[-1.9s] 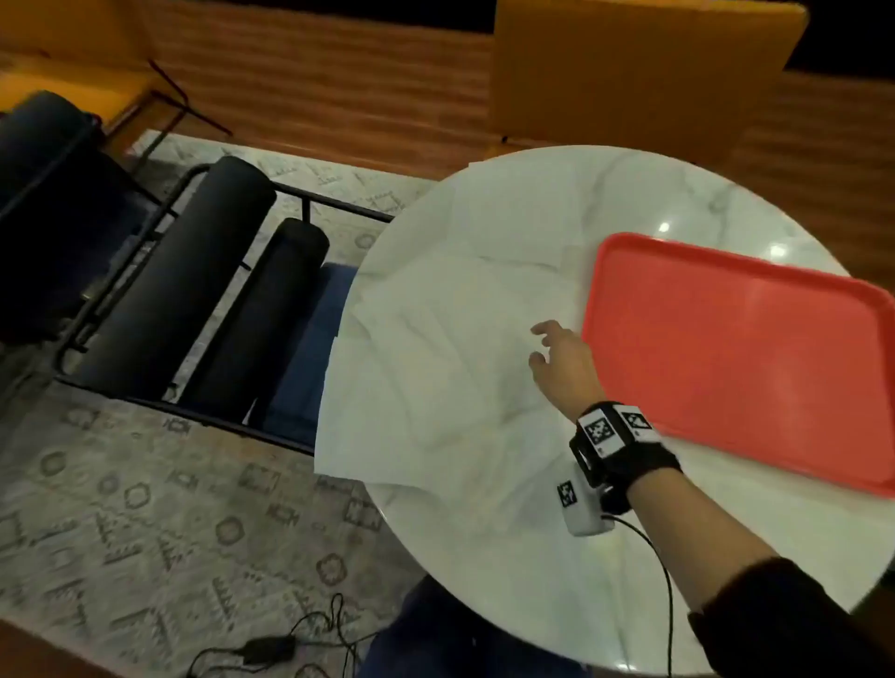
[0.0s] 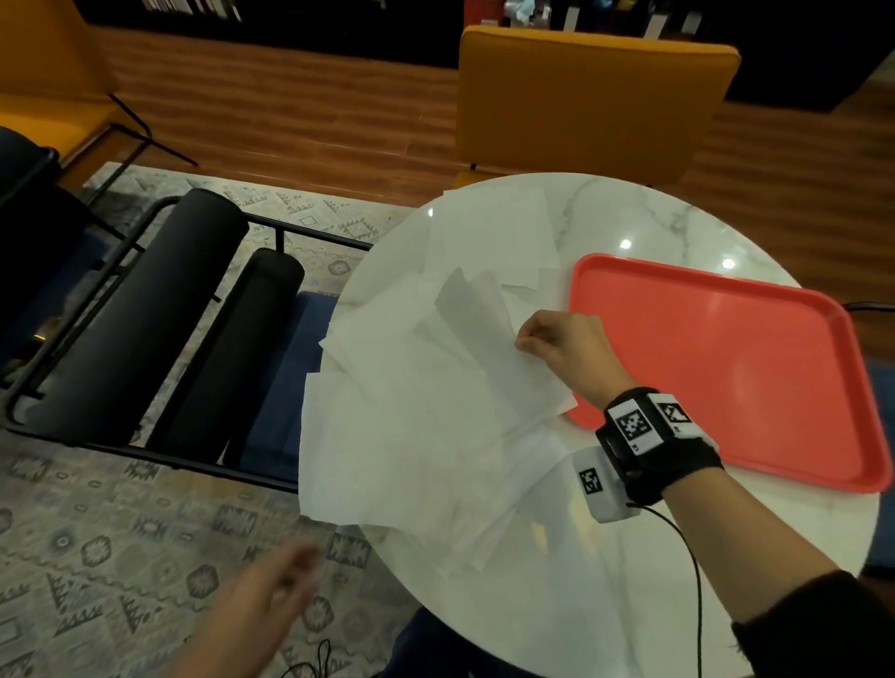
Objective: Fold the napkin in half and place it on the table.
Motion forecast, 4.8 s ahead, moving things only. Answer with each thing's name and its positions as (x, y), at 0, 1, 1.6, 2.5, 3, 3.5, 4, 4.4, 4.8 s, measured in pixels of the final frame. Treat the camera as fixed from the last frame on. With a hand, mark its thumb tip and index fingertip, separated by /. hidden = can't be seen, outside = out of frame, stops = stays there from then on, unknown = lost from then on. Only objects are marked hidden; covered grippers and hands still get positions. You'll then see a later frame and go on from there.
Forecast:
white paper napkin: hidden (450, 323) (623, 405) (609, 543) (601, 537) (659, 529) (707, 513) (718, 513) (718, 513)

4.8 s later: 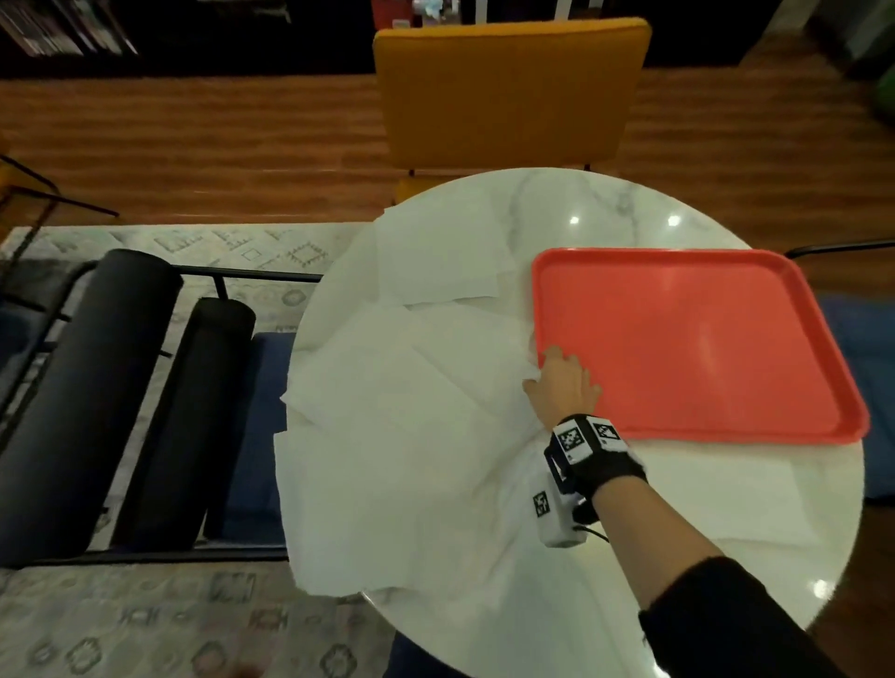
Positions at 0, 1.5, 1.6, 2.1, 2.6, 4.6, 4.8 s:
white paper napkin: (468, 361) (517, 396) (491, 423) (450, 450) (445, 458) (739, 493) (739, 493)
left hand: outside/(196, 677) (427, 391)/(441, 372) (414, 407)/(432, 398) (334, 429)/(379, 409) (424, 462)/(410, 416) unknown
right hand: (533, 381)/(548, 359) (604, 408)/(587, 391) (582, 424)/(582, 419) (550, 431)/(507, 413) (450, 458)/(453, 417) unknown

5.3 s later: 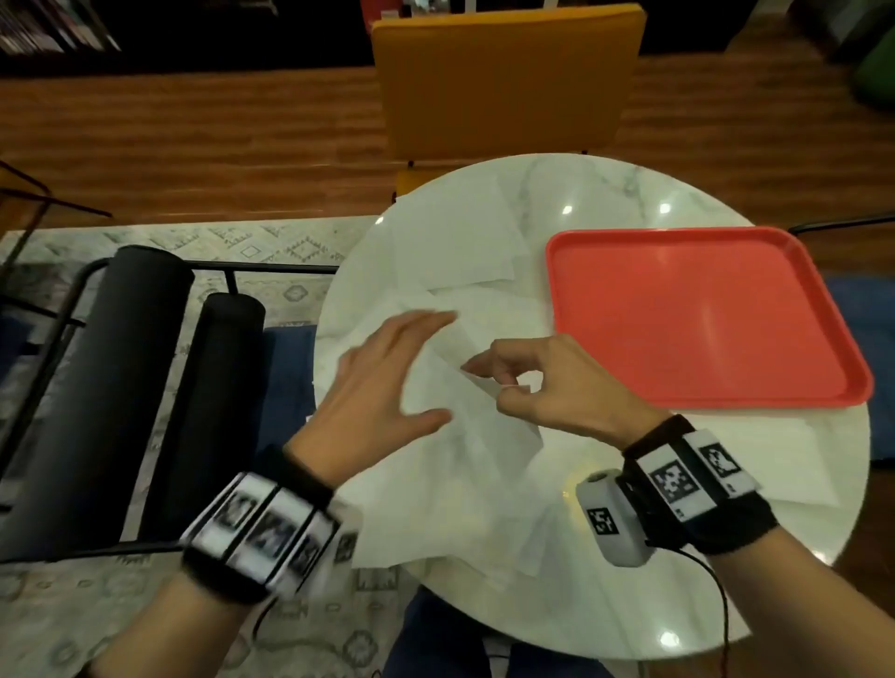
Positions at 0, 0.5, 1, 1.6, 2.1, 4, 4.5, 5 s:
white paper napkin: (468, 412) (469, 395) (451, 405) (459, 433) (471, 446) (746, 465) stops
left hand: (454, 416)/(459, 319) (417, 379)/(423, 364) (394, 387)/(387, 383) (401, 419)/(413, 384) (441, 453)/(428, 406) unknown
right hand: (503, 398)/(515, 398) (543, 352)/(540, 337) (510, 374)/(502, 372) (529, 433)/(498, 399) (501, 447)/(504, 405) unknown

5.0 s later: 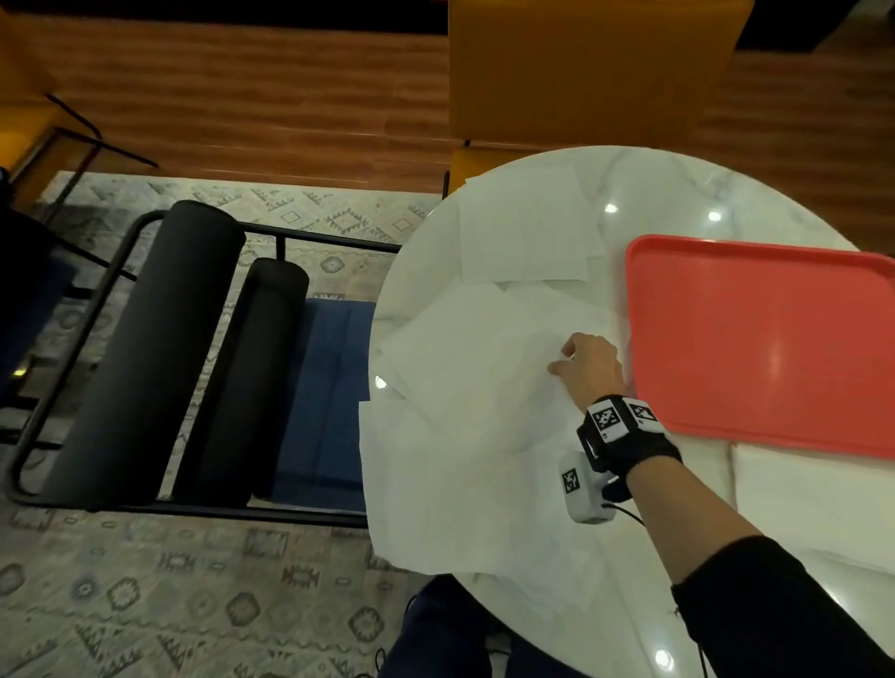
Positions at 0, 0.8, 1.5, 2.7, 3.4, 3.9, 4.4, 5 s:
white paper napkin: hidden (551, 401) (549, 425) (522, 453) (624, 461) (849, 503) (845, 505) (841, 507)

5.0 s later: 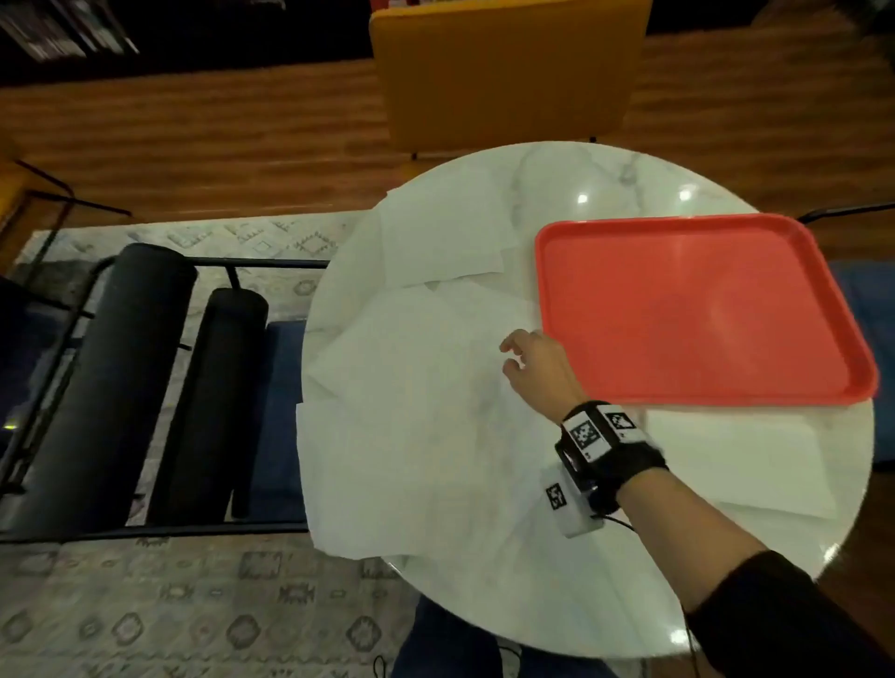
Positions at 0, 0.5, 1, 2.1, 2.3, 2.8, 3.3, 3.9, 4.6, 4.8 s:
white paper napkin: hidden hidden hidden (513, 397) (509, 373) (472, 399) (443, 422) (448, 429) (513, 435) (598, 443)

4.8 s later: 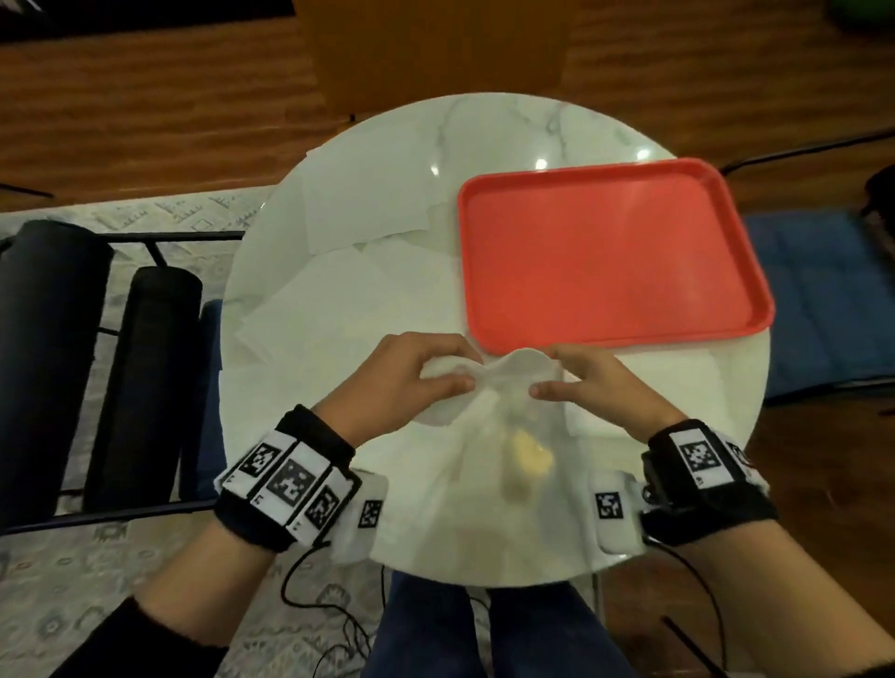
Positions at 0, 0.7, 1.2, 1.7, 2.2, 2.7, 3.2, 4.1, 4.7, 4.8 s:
white paper napkin: (496, 384) (586, 388) (637, 390) stops
white paper napkin: hidden hidden hidden (344, 315) (317, 311) (269, 303) (341, 343) (355, 385) (374, 371) (389, 367)

